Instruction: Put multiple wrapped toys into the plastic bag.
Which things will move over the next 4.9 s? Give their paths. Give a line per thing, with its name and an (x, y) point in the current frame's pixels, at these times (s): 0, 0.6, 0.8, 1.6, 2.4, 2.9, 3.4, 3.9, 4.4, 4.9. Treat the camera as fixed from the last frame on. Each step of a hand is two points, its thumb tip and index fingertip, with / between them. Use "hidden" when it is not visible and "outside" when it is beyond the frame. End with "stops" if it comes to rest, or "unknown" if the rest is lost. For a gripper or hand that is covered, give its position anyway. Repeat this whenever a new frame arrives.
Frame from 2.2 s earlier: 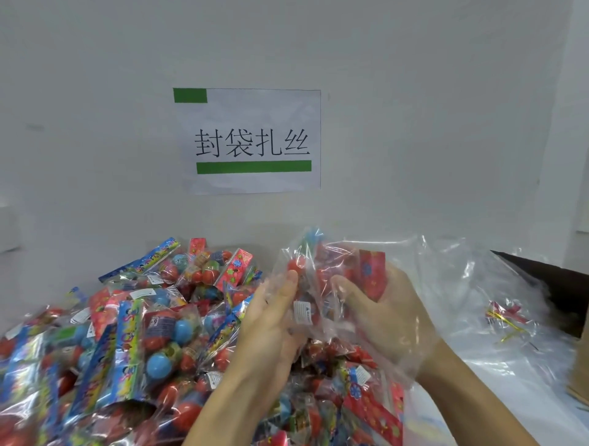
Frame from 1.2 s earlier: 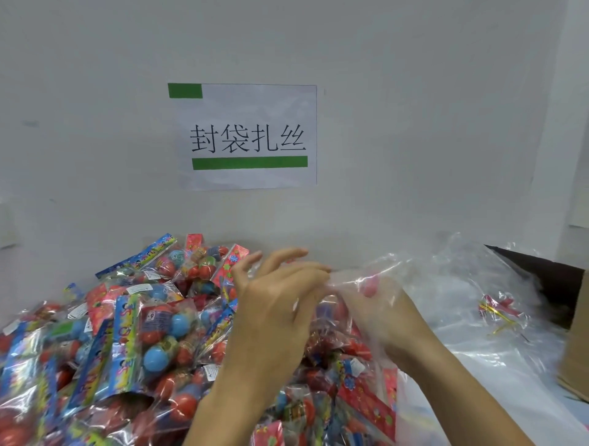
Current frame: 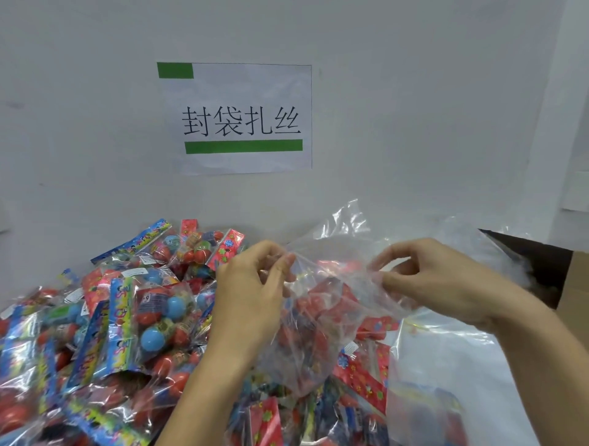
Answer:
clear plastic bag: (322, 299) (303, 286) (270, 284) (260, 273) (262, 279) (267, 281) stops
bunch of wrapped toy eggs with red header cards: (313, 326) (292, 318) (262, 312) (258, 311) (256, 310) (259, 312) stops
bunch of wrapped red and blue toy eggs with red header cards: hidden hidden (344, 290) (368, 294) (355, 299) (361, 308) (359, 304) (362, 306) (354, 303) (356, 306)
left hand: (292, 254)/(295, 268) (263, 228)/(268, 248) (228, 217)/(233, 244) (224, 212)/(228, 236) (230, 217)/(237, 240) (235, 220)/(239, 243) stops
right hand: (370, 275)/(366, 273) (384, 226)/(381, 207) (380, 238)/(372, 238) (385, 288)/(379, 291) (349, 284)/(347, 289) (379, 321)/(351, 297) (362, 287)/(360, 288) (362, 310)/(361, 303) (350, 299)/(348, 291) (353, 300)/(352, 289)

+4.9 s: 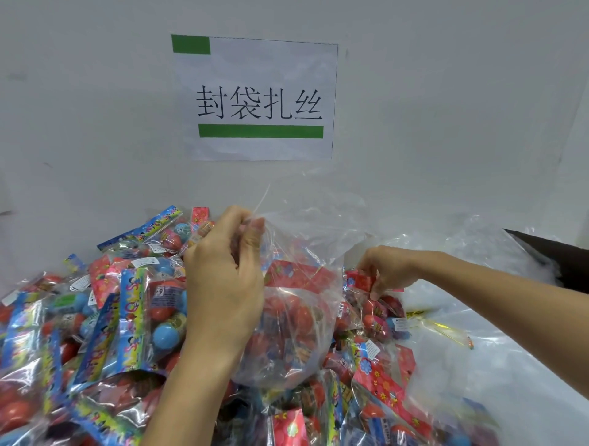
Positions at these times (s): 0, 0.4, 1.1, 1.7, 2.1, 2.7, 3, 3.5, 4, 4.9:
clear plastic bag: (294, 280) (300, 282) (301, 288) (301, 288) (301, 290) (304, 290) (306, 291) (305, 291) (304, 289) (368, 325)
bunch of wrapped toy eggs with red header cards: (285, 316) (291, 318) (293, 319) (292, 319) (292, 320) (295, 321) (296, 321) (295, 322) (295, 319) (356, 357)
bunch of wrapped red and blue toy eggs with red header cards: (375, 305) (387, 306) (396, 319) (397, 326) (404, 326) (403, 328) (408, 334) (412, 345) (421, 294) (521, 207)
left hand: (262, 213)/(264, 240) (267, 211)/(268, 239) (270, 215)/(274, 243) (271, 216)/(275, 243) (272, 217)/(276, 243) (274, 218)/(278, 243) (275, 217)/(282, 243) (275, 218)/(280, 244) (275, 217)/(280, 244) (402, 227)/(400, 243)
right hand: (372, 299)/(370, 288) (386, 303)/(369, 266) (385, 329)/(395, 325) (404, 350)/(391, 327) (403, 346)/(386, 310) (405, 352)/(396, 313) (406, 352)/(390, 316) (410, 370)/(389, 319) (411, 320)/(415, 288) (517, 203)/(483, 191)

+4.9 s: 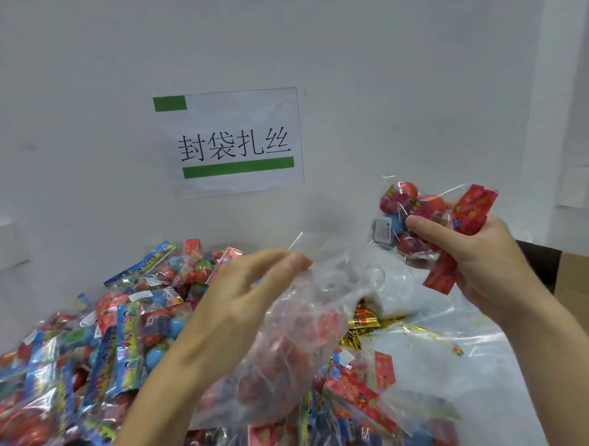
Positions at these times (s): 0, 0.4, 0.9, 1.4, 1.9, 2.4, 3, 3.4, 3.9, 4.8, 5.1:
clear plastic bag: (290, 336) (310, 314) (394, 252) (421, 372) (385, 350) (413, 383) (421, 383) (415, 370) (413, 373) (409, 380) (399, 381)
bunch of wrapped toy eggs with red header cards: (279, 360) (288, 352) (394, 275) (413, 376) (401, 383) (388, 390) (406, 377) (407, 374) (404, 374) (399, 379) (393, 376)
bunch of wrapped red and blue toy eggs with red header cards: (428, 225) (446, 213) (512, 206) (512, 300) (432, 398) (457, 338) (455, 338) (454, 343) (447, 346) (440, 343) (426, 342)
left hand: (308, 258)/(320, 267) (318, 222)/(320, 213) (352, 236)/(383, 215) (405, 344)/(402, 349) (382, 299)/(386, 306) (371, 333)/(402, 344) (381, 351)/(417, 292) (368, 344)/(389, 328) (366, 362)/(378, 359) (395, 318)/(386, 312) (382, 318)/(392, 318)
right hand: (417, 224)/(406, 212) (442, 204)/(428, 196) (497, 191)/(498, 198) (521, 286)/(489, 272) (449, 402)/(406, 351) (442, 332)/(432, 315) (428, 322)/(440, 343) (437, 321)/(437, 339) (438, 320)/(429, 325) (422, 325)/(424, 340) (412, 332)/(424, 354)

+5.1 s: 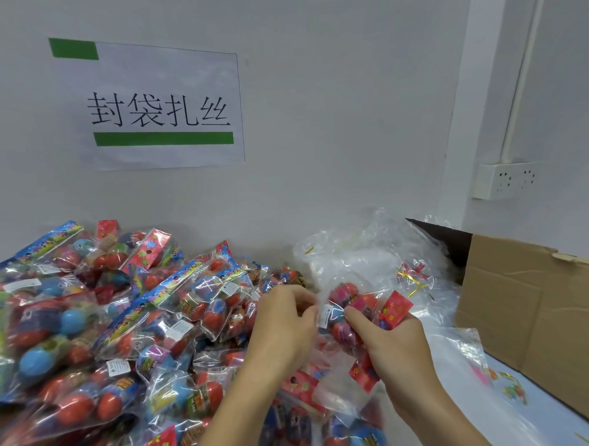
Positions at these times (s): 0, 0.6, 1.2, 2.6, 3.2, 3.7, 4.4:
clear plastic bag: (329, 360) (338, 371) (333, 369) (358, 331) (364, 337) (361, 351) (359, 351)
bunch of wrapped red and blue toy eggs with red header cards: (357, 320) (359, 328) (347, 326) (360, 313) (357, 321) (355, 333) (348, 333)
left hand: (316, 299)/(326, 298) (345, 298)/(344, 309) (337, 290)/(343, 298) (386, 371)/(380, 380) (351, 356)/(336, 381) (315, 303)/(321, 288) (313, 316)/(318, 334)
right hand: (344, 310)/(354, 332) (329, 333)/(332, 341) (326, 339)/(329, 334) (369, 292)/(352, 303) (364, 288)/(358, 290) (338, 313)/(340, 315) (340, 302)/(326, 313)

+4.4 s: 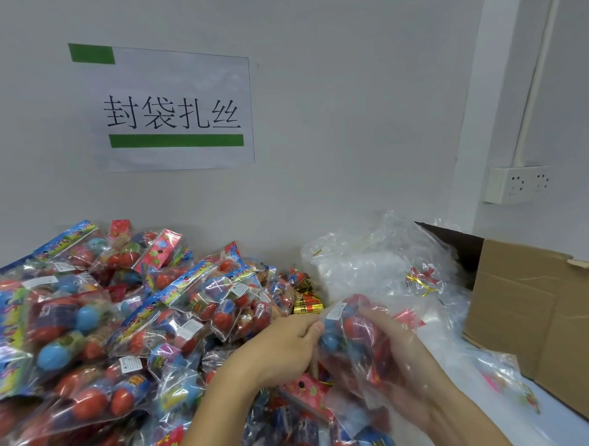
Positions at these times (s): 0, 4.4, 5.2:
clear plastic bag: (368, 354) (386, 355) (357, 345)
bunch of wrapped red and blue toy eggs with red header cards: (357, 336) (373, 328) (373, 337)
left hand: (322, 318)/(326, 336) (346, 375)/(343, 392) (307, 285)/(310, 308)
right hand: (349, 305)/(335, 316) (354, 321)/(362, 341) (341, 304)/(361, 316)

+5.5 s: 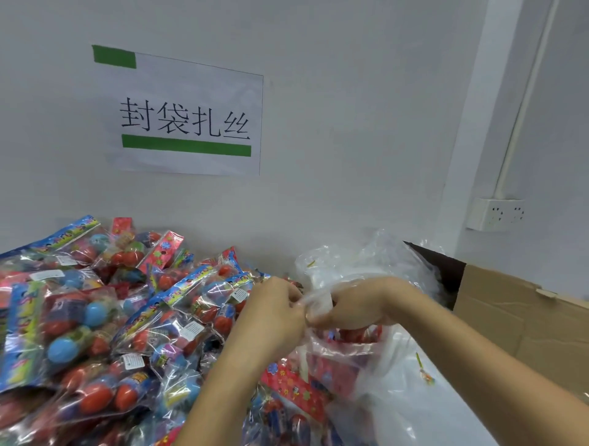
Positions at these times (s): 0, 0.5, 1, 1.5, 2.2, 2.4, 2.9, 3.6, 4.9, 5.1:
clear plastic bag: (345, 345) (336, 358) (359, 351) (356, 354) (370, 361) (371, 353) (360, 360) (357, 359) (365, 364) (359, 361)
bunch of wrapped toy eggs with red header cards: (336, 371) (332, 386) hidden hidden hidden hidden hidden hidden hidden hidden
bunch of wrapped red and blue toy eggs with red header cards: (352, 333) (338, 348) (352, 346) (350, 347) (366, 349) (365, 345) (354, 338) stops
left hand: (304, 294)/(307, 319) (299, 298)/(306, 313) (364, 358)/(319, 313) (321, 327)/(324, 296) (362, 344)/(347, 339) (354, 339)/(346, 319) (324, 327)/(336, 323) (322, 325)/(333, 321) (329, 333)/(332, 337) (323, 325)/(325, 333)
right hand: (313, 318)/(316, 332) (364, 360)/(352, 343) (344, 315)/(334, 317) (367, 342)/(346, 338) (366, 326)/(351, 337) (360, 322)/(340, 319) (348, 346)/(347, 321) (354, 352)/(341, 322) (364, 340)/(351, 334) (350, 350)/(343, 362)

